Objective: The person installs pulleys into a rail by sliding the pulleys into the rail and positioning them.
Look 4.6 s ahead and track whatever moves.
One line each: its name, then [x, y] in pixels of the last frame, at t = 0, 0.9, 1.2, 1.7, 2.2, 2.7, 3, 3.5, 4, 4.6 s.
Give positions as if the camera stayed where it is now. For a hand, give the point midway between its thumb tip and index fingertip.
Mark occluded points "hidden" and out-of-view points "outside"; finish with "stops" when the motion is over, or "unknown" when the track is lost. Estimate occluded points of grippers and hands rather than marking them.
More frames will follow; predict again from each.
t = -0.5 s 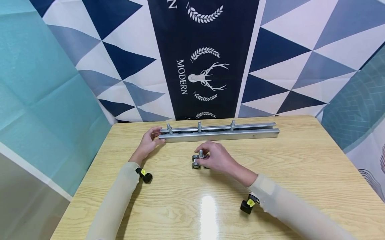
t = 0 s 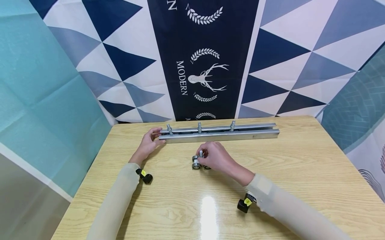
four-wheeled metal pulley with bolt: [202, 162] [203, 162] [203, 162] [203, 159] [216, 157] [227, 153] [233, 151] [245, 142] [256, 134] [269, 128]
right hand: [204, 158] [207, 159] [207, 159] [208, 157] [220, 155] [231, 151] [237, 148] [250, 138] [262, 130] [276, 122]

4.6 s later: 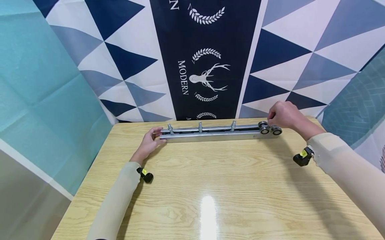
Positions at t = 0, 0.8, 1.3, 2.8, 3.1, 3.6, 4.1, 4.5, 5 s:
four-wheeled metal pulley with bolt: [269, 128] [284, 124] [289, 124] [287, 132] [287, 131] [287, 131] [287, 131] [286, 131] [284, 130]
right hand: [277, 122] [291, 119] [296, 119] [290, 124] [290, 119] stops

